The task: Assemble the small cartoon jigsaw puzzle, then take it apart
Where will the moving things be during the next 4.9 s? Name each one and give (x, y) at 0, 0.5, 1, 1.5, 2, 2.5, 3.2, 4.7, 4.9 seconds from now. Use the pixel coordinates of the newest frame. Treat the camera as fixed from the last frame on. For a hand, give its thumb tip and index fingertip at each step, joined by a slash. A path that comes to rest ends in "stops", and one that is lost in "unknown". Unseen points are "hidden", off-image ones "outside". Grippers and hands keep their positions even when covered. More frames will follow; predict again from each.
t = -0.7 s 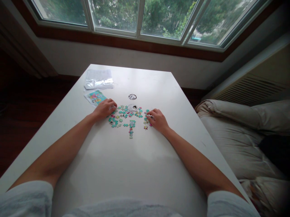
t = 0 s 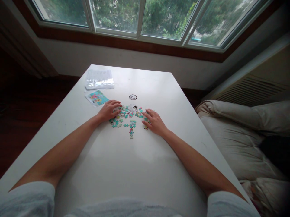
left hand: (120, 111)/(123, 107) (117, 108)/(122, 106) (110, 104)/(115, 103) (115, 106)/(117, 105) (121, 112)/(122, 110) (121, 112)/(123, 110) (120, 110)/(123, 109) (124, 114)/(127, 112) (125, 116)/(129, 113)
right hand: (143, 121)/(142, 113) (144, 121)/(142, 114) (148, 116)/(146, 113) (146, 118)/(147, 112) (156, 112)/(153, 108) (158, 111)/(153, 109) (155, 112)/(152, 111) stops

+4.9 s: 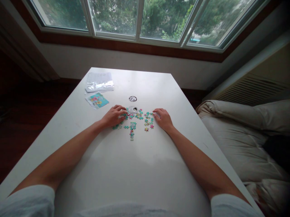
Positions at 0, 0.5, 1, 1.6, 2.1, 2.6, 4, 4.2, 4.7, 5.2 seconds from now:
teal and green puzzle piece: hidden hidden hidden hidden (118, 110) (121, 114) (126, 121) (127, 121) stops
left hand: (125, 117)/(129, 115) (122, 113)/(125, 112) (116, 109)/(120, 110) (116, 110)/(120, 110) (116, 108)/(119, 108) (121, 115)/(121, 116) (125, 123)/(126, 123) (126, 122)/(128, 122) stops
right hand: (154, 114)/(153, 113) (151, 116)/(149, 113) (144, 126)/(142, 116) (147, 121)/(145, 114) (147, 121)/(145, 114) (147, 121)/(145, 114) (137, 131)/(133, 126) (136, 133)/(132, 129) stops

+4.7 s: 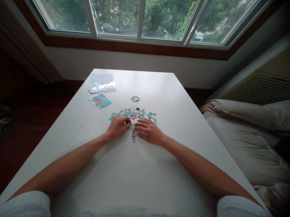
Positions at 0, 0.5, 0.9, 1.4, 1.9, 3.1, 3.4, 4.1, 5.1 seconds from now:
teal puzzle piece: hidden hidden hidden hidden hidden hidden hidden (149, 117) (142, 122)
left hand: (129, 124)/(130, 124) (130, 124)/(132, 124) (132, 125)/(131, 126) (133, 127)/(134, 126) (133, 128)/(133, 127) (131, 131)/(135, 129) (129, 129)/(132, 127) (129, 130)/(127, 129) (129, 128)/(131, 129)
right hand: (138, 135)/(134, 130) (138, 135)/(134, 130) (138, 135)/(134, 130) (139, 135)/(135, 131) (139, 135)/(134, 131) (140, 135)/(135, 131) (145, 125)/(143, 124) (151, 118)/(149, 117) (145, 123)/(143, 123)

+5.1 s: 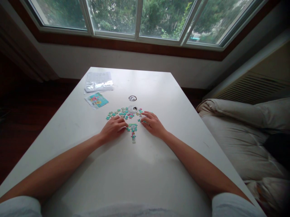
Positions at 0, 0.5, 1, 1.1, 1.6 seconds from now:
left hand: (126, 127)/(128, 128) (127, 130)/(126, 131) (127, 130)/(128, 130) (127, 130)/(128, 130) (128, 134)/(133, 132)
right hand: (143, 122)/(140, 122) (142, 124)/(140, 121) (144, 123)/(141, 123) (145, 122)/(140, 123) (158, 112)/(154, 112)

